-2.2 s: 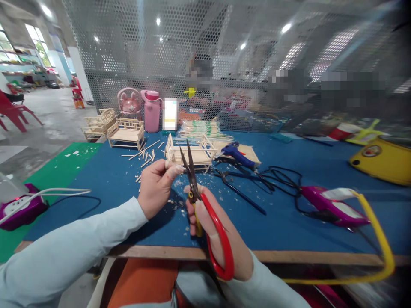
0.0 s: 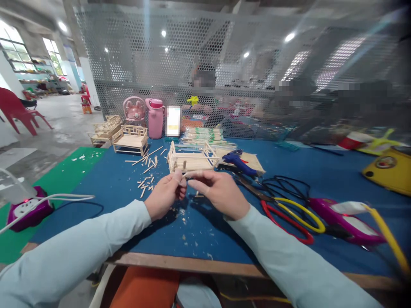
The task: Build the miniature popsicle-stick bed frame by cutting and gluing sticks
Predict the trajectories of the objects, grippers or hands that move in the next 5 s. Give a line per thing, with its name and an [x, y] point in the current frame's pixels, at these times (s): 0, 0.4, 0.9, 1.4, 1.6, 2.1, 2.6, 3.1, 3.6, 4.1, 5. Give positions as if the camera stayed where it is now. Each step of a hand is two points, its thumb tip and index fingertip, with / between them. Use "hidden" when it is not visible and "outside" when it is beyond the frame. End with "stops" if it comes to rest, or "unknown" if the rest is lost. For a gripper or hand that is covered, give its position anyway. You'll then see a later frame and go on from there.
short wooden stick piece: [184, 175] [178, 167] [174, 165] [174, 163] [175, 161] [180, 160] [195, 167] [191, 163] [187, 163] [197, 163] [199, 163]
left hand: [185, 165]/[183, 186] [172, 156]/[176, 175] [172, 166]/[171, 162] [172, 170]/[174, 164] [170, 163]/[174, 150] [177, 159]/[183, 156] [177, 157]/[187, 149] [179, 158]/[186, 147] [177, 160]/[185, 149] [180, 159]/[186, 150] [173, 153]/[184, 146]
right hand: [190, 182]/[187, 179] [177, 164]/[177, 169] [179, 162]/[178, 165] [179, 162]/[179, 166] [178, 162]/[179, 165] [181, 163]/[181, 165] [196, 171]/[190, 167] [188, 169]/[189, 163] [180, 165]/[181, 162] [190, 163]/[195, 162] [196, 166]/[194, 162]

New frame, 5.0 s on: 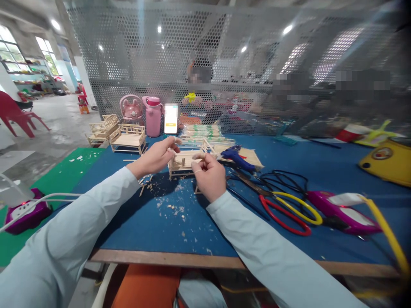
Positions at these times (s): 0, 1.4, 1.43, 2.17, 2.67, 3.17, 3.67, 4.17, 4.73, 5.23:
red and yellow handled scissors: [268, 198] [268, 198] [268, 198] [268, 198] [268, 198] [266, 200] [270, 214] [193, 197] [196, 199] [227, 191]
short wooden stick piece: hidden hidden hidden hidden hidden [168, 171] [190, 173] [185, 170] [188, 174] [192, 184]
left hand: [170, 151]/[181, 144] [135, 149]/[138, 146] [135, 149]/[138, 146] [139, 176]/[138, 171] [141, 190]/[136, 193] [175, 175]/[174, 169] [195, 175]/[186, 172] [192, 172]/[185, 173] [191, 178]/[188, 180] [192, 185]/[190, 186]
right hand: [194, 163]/[192, 160] [250, 185]/[252, 179] [254, 188]/[257, 182] [245, 198]/[243, 188] [240, 195]/[239, 189] [269, 199]/[268, 191] [246, 212]/[246, 198] [190, 202]/[189, 191] [191, 199]/[187, 195] [215, 193]/[224, 181]

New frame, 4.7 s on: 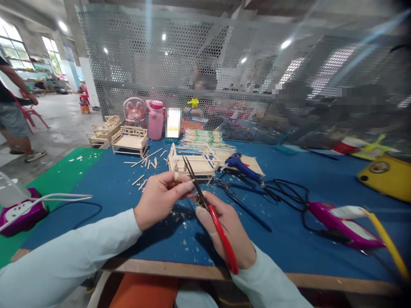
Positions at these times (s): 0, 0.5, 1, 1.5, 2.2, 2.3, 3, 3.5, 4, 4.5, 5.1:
red and yellow handled scissors: [209, 210] [235, 201] [278, 215] stops
short wooden stick piece: [192, 181] [195, 190] [197, 190] [187, 179] [180, 174] [180, 173] [183, 158] [178, 161] [188, 145] [186, 148] [185, 159]
left hand: [196, 185]/[192, 186] [196, 191]/[192, 192] [200, 190]/[190, 195] [192, 178]/[186, 187] [185, 172]/[181, 182] [187, 173]/[182, 183] [171, 166]/[167, 143] [179, 167]/[188, 138] [180, 165]/[191, 143] [180, 165]/[190, 146] [182, 166]/[191, 151]
right hand: [195, 206]/[190, 202] [218, 201]/[227, 188] [280, 214]/[277, 203] [189, 179]/[186, 179] [177, 171]/[180, 175] [178, 170]/[180, 175] [185, 156]/[184, 159] [182, 163]/[179, 163] [195, 160]/[189, 146] [196, 164]/[187, 150] [190, 162]/[189, 159]

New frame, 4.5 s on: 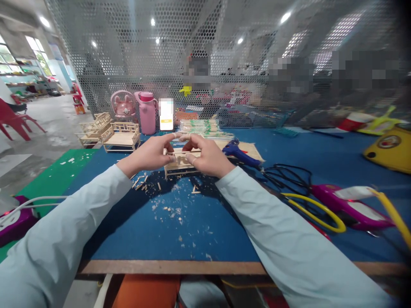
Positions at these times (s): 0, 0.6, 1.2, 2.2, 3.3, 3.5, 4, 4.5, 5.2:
red and yellow handled scissors: [292, 203] [292, 203] [292, 203] [292, 203] [292, 203] [292, 203] [303, 218] [210, 204] [209, 210]
short wooden stick piece: [178, 140] [177, 152] [176, 152] [176, 154] [209, 193] [199, 193] [192, 184] [192, 181] [192, 187]
left hand: [173, 159]/[182, 137] [174, 159]/[184, 142] [173, 158]/[185, 135] [175, 160]/[183, 136] [211, 199]/[204, 208] [206, 197]/[201, 205] [201, 186]/[195, 189] [197, 184]/[197, 187] [194, 189]/[193, 198]
right hand: [189, 156]/[179, 142] [182, 155]/[180, 151] [177, 154]/[180, 149] [182, 158]/[176, 151] [209, 190]/[216, 184] [253, 193]/[254, 180] [280, 214]/[282, 198] [223, 210]/[203, 185] [215, 212]/[198, 191]

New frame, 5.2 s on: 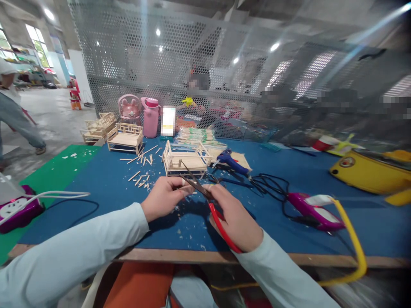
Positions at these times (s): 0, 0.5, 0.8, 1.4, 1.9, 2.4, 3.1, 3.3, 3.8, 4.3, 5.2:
red and yellow handled scissors: [211, 201] [213, 203] [219, 199] [216, 185] [214, 174] [211, 179] [205, 184] [201, 188] [202, 191] stops
short wooden stick piece: [192, 187] [191, 190] [194, 185] [196, 190] [193, 184] [194, 189] [183, 170] [186, 167] stops
left hand: [194, 188]/[192, 196] [193, 192]/[194, 198] [198, 189]/[195, 190] [198, 194]/[193, 193] [197, 191]/[196, 186] [200, 187]/[191, 202] [185, 165]/[184, 182] [185, 165]/[183, 182] [187, 168]/[183, 185] [191, 171]/[184, 188] [189, 163]/[180, 185]
right hand: [211, 209]/[197, 190] [212, 207]/[200, 196] [213, 207]/[201, 193] [198, 190]/[201, 181] [196, 178]/[199, 170] [193, 183]/[197, 172] [197, 186]/[187, 177] [192, 195]/[179, 177] [196, 196]/[179, 175] [194, 191]/[178, 184] [197, 198]/[178, 180]

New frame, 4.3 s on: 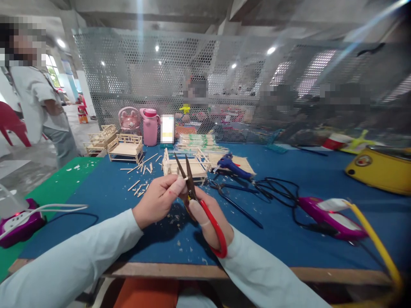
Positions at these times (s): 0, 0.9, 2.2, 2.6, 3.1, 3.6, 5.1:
red and yellow handled scissors: [196, 201] [195, 200] [194, 201] [193, 198] [288, 237] [288, 225] [288, 225]
short wooden stick piece: [185, 179] [182, 177] [184, 178] [182, 178] [191, 193] [188, 191] [181, 180]
left hand: [186, 178]/[180, 196] [183, 171]/[176, 194] [182, 174]/[177, 195] [181, 174]/[175, 195] [192, 190]/[186, 207] [193, 187]/[186, 210] [187, 180]/[181, 184]
right hand: [190, 199]/[175, 193] [192, 207]/[174, 189] [190, 207]/[175, 185] [186, 196]/[184, 201] [287, 240]/[279, 224] [213, 198]/[205, 187] [192, 177]/[193, 175]

